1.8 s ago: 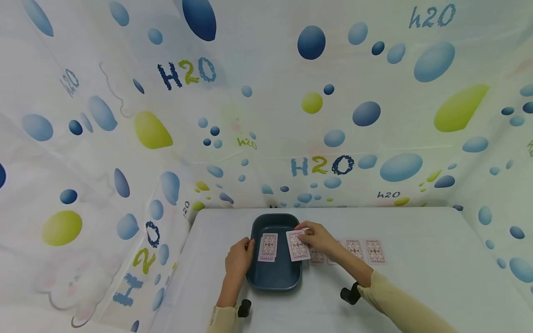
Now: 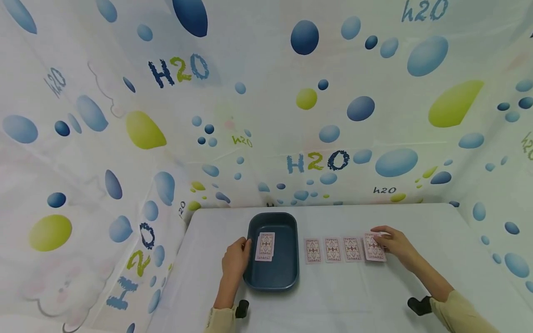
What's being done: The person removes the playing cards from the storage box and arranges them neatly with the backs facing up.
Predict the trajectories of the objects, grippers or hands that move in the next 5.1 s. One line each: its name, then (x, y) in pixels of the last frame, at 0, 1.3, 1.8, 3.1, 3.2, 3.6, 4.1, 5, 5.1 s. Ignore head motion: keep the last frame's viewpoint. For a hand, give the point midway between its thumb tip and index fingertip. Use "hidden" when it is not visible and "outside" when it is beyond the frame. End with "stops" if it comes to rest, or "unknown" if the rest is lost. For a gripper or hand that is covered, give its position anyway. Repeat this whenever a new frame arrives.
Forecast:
red-backed playing card: (374, 247) (392, 248) (391, 248) (388, 239) stops
right hand: (367, 233) (383, 236) (382, 240) (305, 222) (297, 221) (277, 223) (258, 230) (256, 237) (256, 237)

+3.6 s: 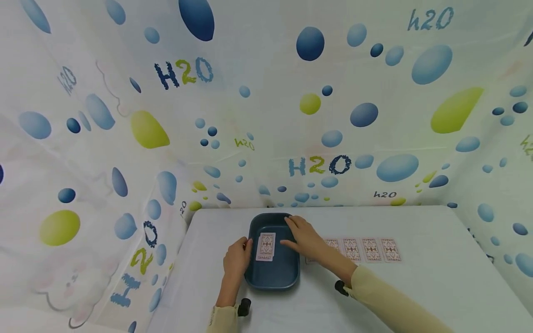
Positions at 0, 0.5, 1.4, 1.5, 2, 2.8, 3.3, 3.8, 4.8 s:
red-backed playing card: (266, 245) (266, 245) (263, 247) (263, 247) (264, 247) (267, 240) (297, 241) (317, 238) (352, 240)
right hand: (277, 230) (258, 237) (256, 243) (256, 243) (257, 241) (262, 230) (289, 230) (309, 227) (343, 228)

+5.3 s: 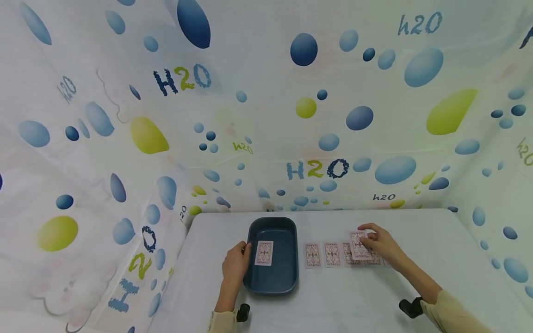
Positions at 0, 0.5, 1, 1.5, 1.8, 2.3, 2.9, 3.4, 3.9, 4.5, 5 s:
red-backed playing card: (361, 246) (378, 245) (395, 249) (405, 252) (410, 253) stops
right hand: (353, 234) (370, 233) (388, 236) (397, 239) (403, 241) (406, 243) (405, 244) (405, 247) (373, 231) (315, 228) (275, 230)

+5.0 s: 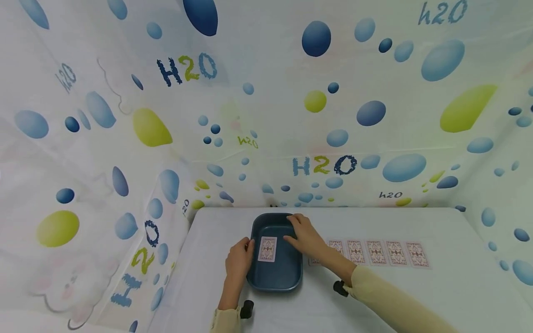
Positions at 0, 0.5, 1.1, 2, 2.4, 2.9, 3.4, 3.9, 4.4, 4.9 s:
red-backed playing card: (267, 249) (267, 249) (266, 249) (266, 249) (266, 247) (268, 247) (286, 243) (310, 237) (329, 236) (344, 237)
right hand: (280, 227) (259, 234) (258, 244) (257, 246) (260, 242) (264, 237) (283, 232) (307, 226) (325, 225) (341, 225)

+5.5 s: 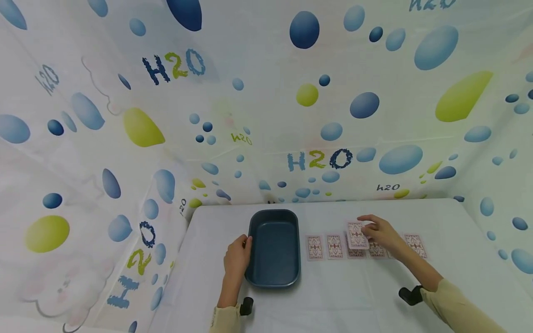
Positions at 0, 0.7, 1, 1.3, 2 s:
red-backed playing card: (357, 236) (379, 240) (392, 241) (403, 241) (434, 246)
right hand: (354, 224) (376, 227) (389, 227) (400, 228) (430, 235)

